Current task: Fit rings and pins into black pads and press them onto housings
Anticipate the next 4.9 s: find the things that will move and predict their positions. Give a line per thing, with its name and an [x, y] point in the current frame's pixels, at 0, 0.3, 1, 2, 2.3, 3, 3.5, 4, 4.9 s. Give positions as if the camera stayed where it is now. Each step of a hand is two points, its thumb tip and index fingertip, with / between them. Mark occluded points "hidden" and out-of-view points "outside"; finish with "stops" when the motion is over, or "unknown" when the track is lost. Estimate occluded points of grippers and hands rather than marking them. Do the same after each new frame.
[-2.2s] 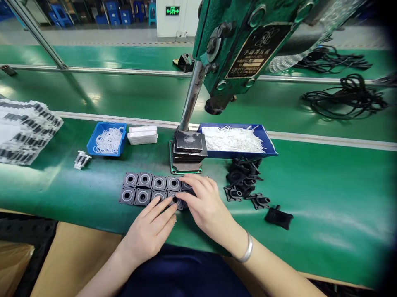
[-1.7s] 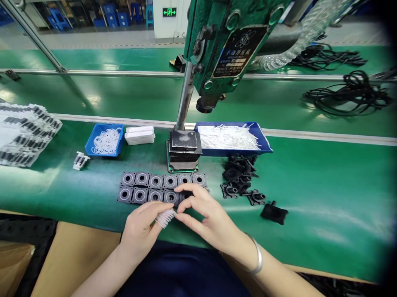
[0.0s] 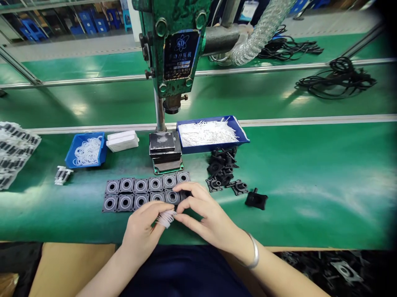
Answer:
white sealing ring: [174, 214] [182, 208] [186, 194] stops
small bunch of white impeller rotors: [63, 175] [63, 175] [63, 175] [63, 175] [63, 175] [87, 195] [146, 219] [133, 206] [144, 204]
left hand: [167, 212]/[174, 208] [171, 212]/[177, 206] [186, 215]/[191, 211] [86, 148]/[84, 148] [63, 147]/[63, 150] [93, 197]/[79, 189] [151, 225]/[144, 210] [138, 212]/[133, 191] [152, 211]/[144, 187]
right hand: [179, 215]/[179, 213] [189, 203]/[190, 207] [190, 187]/[192, 180] unknown

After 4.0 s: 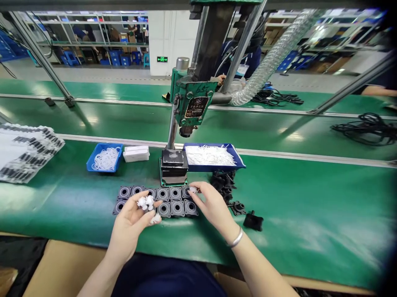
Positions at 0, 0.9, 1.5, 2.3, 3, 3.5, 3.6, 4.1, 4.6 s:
small bunch of white impeller rotors: [148, 205] [156, 206] [174, 215] [168, 208] hidden hidden hidden hidden hidden
white impeller rotor: hidden [199, 200] [196, 203] [192, 206] stops
white impeller rotor: hidden hidden [179, 216] [178, 202] [178, 192] stops
white impeller rotor: hidden hidden hidden [171, 209] [177, 206] stops
left hand: [154, 210]/[148, 194] [164, 212]/[157, 193] [174, 222]/[172, 207] [166, 216]/[163, 200] [164, 191]/[170, 187] [164, 193]/[176, 192] [166, 193]/[179, 190] [165, 211]/[170, 196] [167, 222]/[165, 196]
right hand: [191, 191]/[189, 187] [200, 203]/[194, 195] [174, 222]/[174, 211] [172, 212]/[170, 197] [178, 210]/[179, 205] [193, 189]/[191, 190] [194, 188]/[192, 189] [198, 188]/[196, 189] [197, 191]/[196, 191]

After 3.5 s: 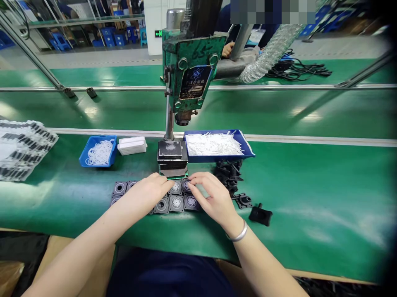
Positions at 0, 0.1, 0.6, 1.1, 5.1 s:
left hand: [160, 189]/[174, 187] [162, 189]/[177, 185] [162, 209]/[167, 192] [163, 220]/[161, 192] [116, 186]/[109, 163]

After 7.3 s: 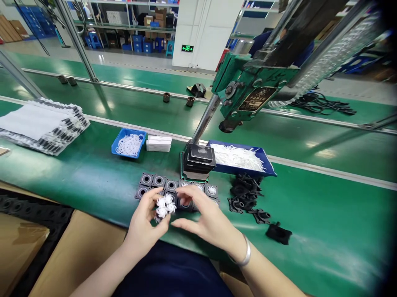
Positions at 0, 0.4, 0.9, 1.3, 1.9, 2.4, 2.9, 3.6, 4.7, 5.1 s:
large bunch of white impeller rotors: [165, 206] [158, 210] [143, 200] [148, 204] [140, 200] [145, 202] [131, 194] [143, 200] [131, 198] [123, 192]
white impeller rotor: hidden [172, 213] [181, 180] [168, 185] [168, 185] [168, 185] hidden hidden hidden hidden
white impeller rotor: hidden hidden hidden hidden hidden [155, 207] [164, 178] hidden [150, 181] hidden
white impeller rotor: hidden hidden hidden hidden hidden hidden hidden hidden [143, 197] [145, 176]
left hand: [170, 216]/[162, 189] [166, 217]/[164, 201] [154, 202]/[151, 193] [157, 209]/[151, 192] [148, 199]/[146, 190] [152, 205]/[149, 193] [136, 198]/[128, 182] [147, 207]/[142, 193] [132, 200]/[128, 187] [125, 196]/[123, 187]
right hand: [173, 221]/[175, 193] [174, 213]/[174, 214] [179, 183]/[183, 183] [165, 200]/[167, 186] [168, 206]/[166, 199] [153, 214]/[152, 195] [164, 180]/[162, 177] [141, 210]/[144, 195] [141, 202]/[143, 191] [146, 177]/[144, 174]

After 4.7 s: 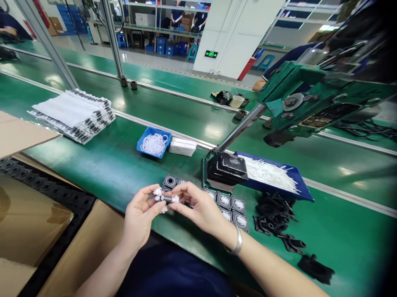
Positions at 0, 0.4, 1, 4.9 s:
large bunch of white impeller rotors: [160, 197] [151, 189] [145, 189] hidden
white impeller rotor: [174, 199] [173, 177] [170, 179] [170, 179]
left hand: [163, 200]/[156, 186] [154, 195]/[150, 185] [149, 192]/[147, 188] unknown
right hand: [172, 204]/[173, 192] [173, 178]/[171, 175] [171, 187]/[167, 184] [268, 168]/[267, 171]

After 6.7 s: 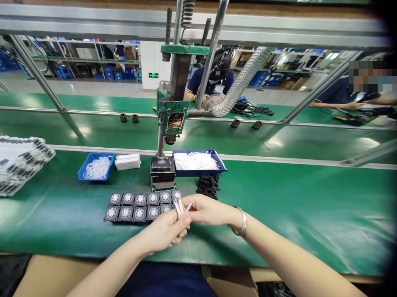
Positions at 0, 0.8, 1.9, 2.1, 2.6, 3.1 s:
bundle of white pins: [181, 208] [177, 234] [170, 231] [168, 229] [168, 233] [166, 229]
single white pin: hidden hidden hidden [173, 226] [181, 192] [177, 193]
left hand: [194, 215]/[187, 227] [187, 237]/[182, 255] [182, 234]/[184, 250] [180, 230]/[183, 246] [178, 230]/[179, 243] [175, 227]/[181, 240]
right hand: [179, 219]/[184, 220] [180, 256]/[165, 230] [172, 237]/[160, 221] [173, 225]/[173, 228] [184, 190]/[182, 190] [179, 191]/[180, 193]

